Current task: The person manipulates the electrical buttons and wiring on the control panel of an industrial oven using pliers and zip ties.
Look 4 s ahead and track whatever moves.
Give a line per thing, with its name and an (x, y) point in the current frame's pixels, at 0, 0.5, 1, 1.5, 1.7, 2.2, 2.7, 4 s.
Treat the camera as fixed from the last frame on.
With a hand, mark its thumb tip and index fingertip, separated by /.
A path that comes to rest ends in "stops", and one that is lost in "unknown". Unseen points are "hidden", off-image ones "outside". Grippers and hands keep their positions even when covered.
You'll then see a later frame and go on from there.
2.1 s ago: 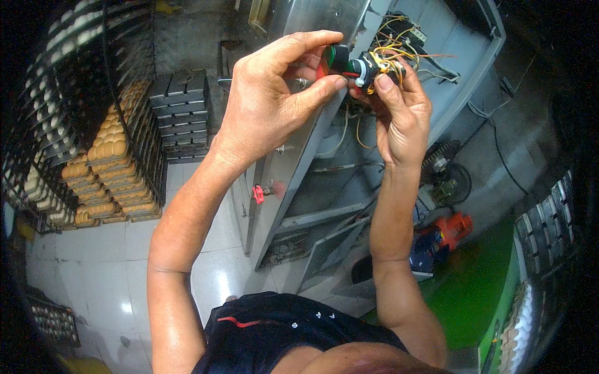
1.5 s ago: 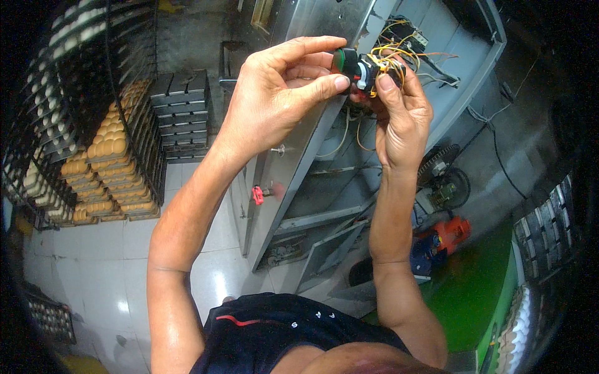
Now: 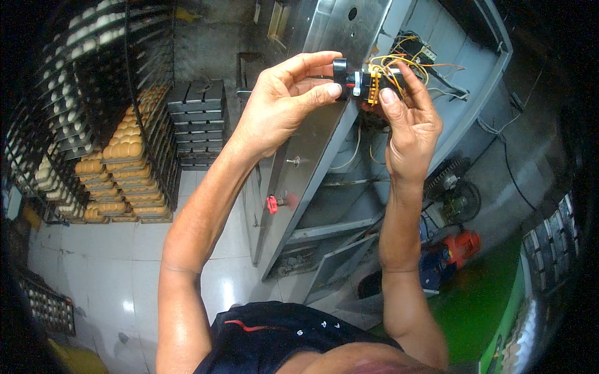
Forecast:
green and red push-button cap: (341, 78) (342, 81) (347, 81) (350, 80) (349, 79) (348, 80) (350, 79) (348, 87)
left hand: (341, 91)/(339, 58) (341, 97)/(339, 60) (345, 97)/(342, 62) (346, 93)/(342, 62) (347, 93)/(342, 61) (346, 95)/(343, 61) (352, 104)/(345, 56) (352, 111)/(352, 61)
right hand: (385, 91)/(396, 63) (387, 93)/(396, 65) (395, 90)/(397, 64) (397, 87)/(396, 65) (397, 86)/(396, 63) (395, 89)/(397, 64) (392, 93)/(399, 67) (392, 100)/(398, 69)

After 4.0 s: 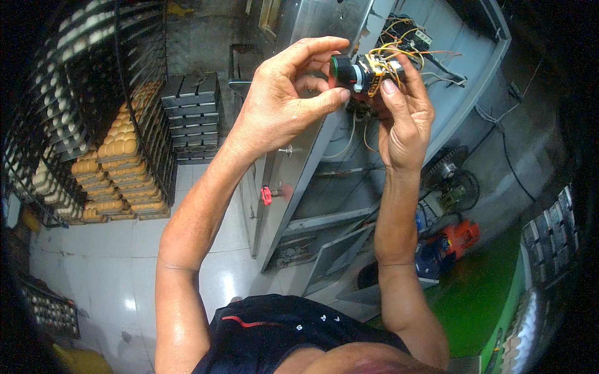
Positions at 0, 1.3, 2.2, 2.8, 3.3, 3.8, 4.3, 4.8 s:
green and red push-button cap: (340, 72) (340, 72) (342, 72) (342, 78) (345, 81) (346, 83) (344, 76) (350, 85)
left hand: (344, 96)/(343, 44) (344, 96)/(346, 43) (344, 97)/(350, 42) (343, 102)/(349, 46) (344, 103)/(353, 48) (341, 103)/(354, 49) (341, 102)/(343, 50) (342, 109)/(341, 66)
right hand: (386, 84)/(392, 53) (383, 87)/(388, 57) (385, 86)/(388, 56) (385, 87)/(390, 57) (387, 89)/(390, 59) (386, 94)/(390, 62) (381, 91)/(387, 61) (377, 102)/(385, 66)

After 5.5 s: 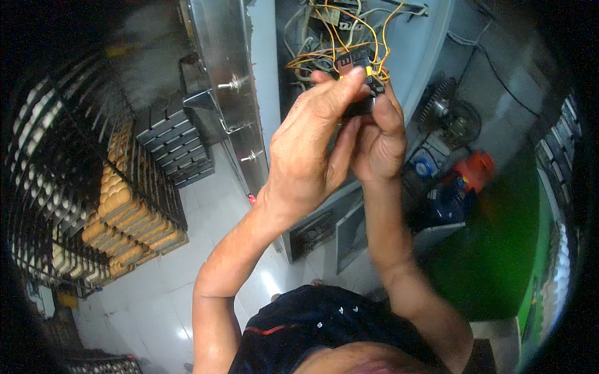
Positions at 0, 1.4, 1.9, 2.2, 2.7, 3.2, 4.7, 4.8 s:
black switch body with yellow wires: (358, 69) hidden hidden hidden (337, 86) (337, 86) (332, 87) (329, 87)
green and red push-button cap: (360, 106) hidden hidden hidden (323, 121) stops
long white zip tie: hidden (342, 369) (342, 369) (332, 354) (308, 315) (273, 230) (333, 182) (335, 186)
left hand: (350, 120)/(353, 71) (258, 318)/(271, 319) (234, 336)/(243, 333) (262, 360)/(268, 355) (293, 325)/(308, 322) (231, 205)/(240, 188) (288, 98)/(311, 78) (293, 101)/(307, 80)
right hand: (388, 90)/(356, 59) (290, 346)/(297, 344) outside outside (299, 329)/(296, 327) (301, 203)/(317, 182) (326, 135)/(323, 131) (335, 138)/(334, 129)

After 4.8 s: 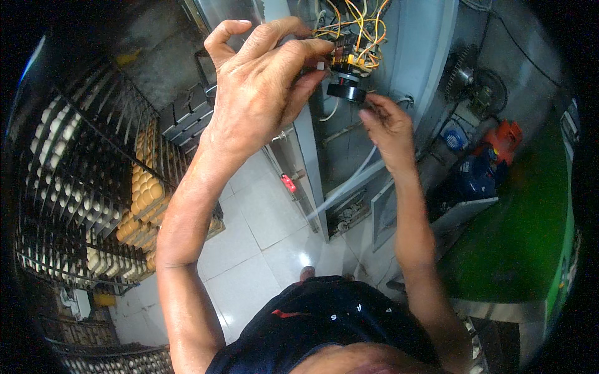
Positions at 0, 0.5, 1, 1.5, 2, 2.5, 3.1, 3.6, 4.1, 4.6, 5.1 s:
black switch body with yellow wires: (350, 56) (358, 56) (360, 49) (360, 55) (375, 45) (387, 44) (384, 42) (387, 46) (373, 62) (359, 55) (371, 41)
green and red push-button cap: (346, 93) (357, 90) (363, 87) (357, 90) (388, 83) (402, 88) (398, 75) (397, 159) hidden hidden hidden
long white zip tie: (367, 159) (401, 154) (403, 148) (396, 113) (419, 106) (460, 108) (413, 180) (373, 191) (381, 147) (384, 142) (460, 144)
left hand: (315, 73)/(326, 50) (319, 68)/(326, 52) (325, 66)/(335, 50) (317, 73)/(334, 61) (375, 71)/(369, 51) (383, 58)/(374, 43) (379, 59)/(378, 53) (364, 60)/(359, 45) (350, 73)/(347, 59) (352, 78)/(351, 55) (367, 53)/(369, 35)
right hand: (363, 110)/(361, 102) (385, 108)/(378, 110) (384, 109)/(374, 110) (388, 100)/(382, 98) (408, 85)/(404, 82) (481, 125)/(464, 108) (387, 93)/(418, 64) (410, 170)/(422, 154) unknown

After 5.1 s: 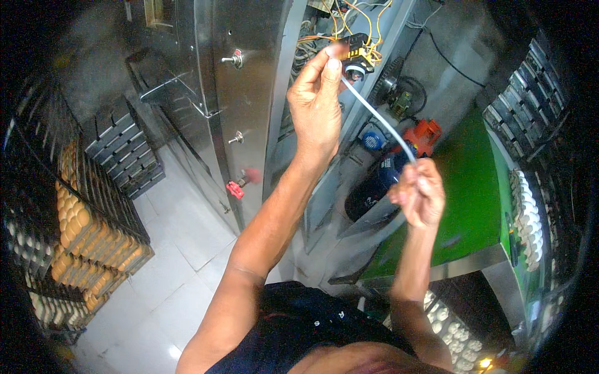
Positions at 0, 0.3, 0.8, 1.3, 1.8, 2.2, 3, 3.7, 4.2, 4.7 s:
long white zip tie: (398, 138) (449, 148) (430, 105) (444, 85) (438, 80) (427, 79) (381, 106) (326, 113) (283, 82) (369, 39)
left hand: (337, 62)/(336, 47) (341, 64)/(342, 49) (344, 66)/(346, 55) (351, 67)/(351, 55) (349, 69)/(349, 57) (356, 71)/(357, 58) (367, 73)/(367, 63) (359, 73)/(358, 61) (351, 77)/(353, 66) (364, 84)/(349, 47)
right hand: (419, 182)/(415, 160) (460, 169)/(453, 146) (492, 109)/(484, 96) (455, 47)/(444, 45) (447, 79)/(441, 82) (435, 79)/(428, 81) (374, 68)/(376, 57) (272, 238)/(263, 218) (361, 75)/(358, 53) (373, 53)/(372, 44)

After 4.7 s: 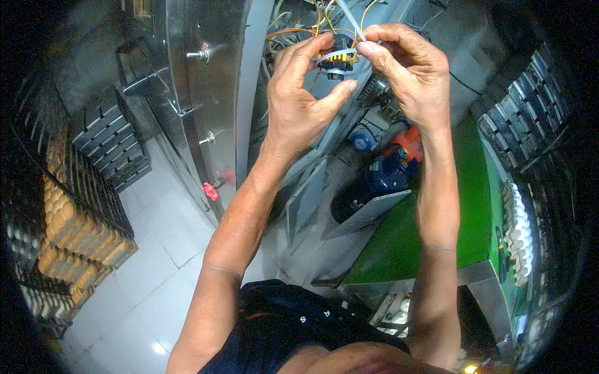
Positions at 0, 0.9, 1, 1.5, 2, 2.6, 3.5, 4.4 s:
black switch body with yellow wires: (337, 60) (329, 72) (329, 73) (322, 74) (338, 71) (355, 67) (337, 74) (342, 75)
long white zip tie: (358, 34) (364, 34) (369, 36) (374, 16) (391, 25) (406, 38) (395, 34) (409, 31)
left hand: (350, 84)/(335, 43) (339, 84)/(341, 46) (339, 86)/(341, 45) (363, 73)/(319, 11) (373, 85)/(331, 14) (380, 91)/(358, 38) (379, 80)/(364, 24) (372, 77)/(357, 48)
right hand: (361, 50)/(361, 39) (367, 39)/(368, 23) (374, 24)/(372, 10) outside outside outside outside outside

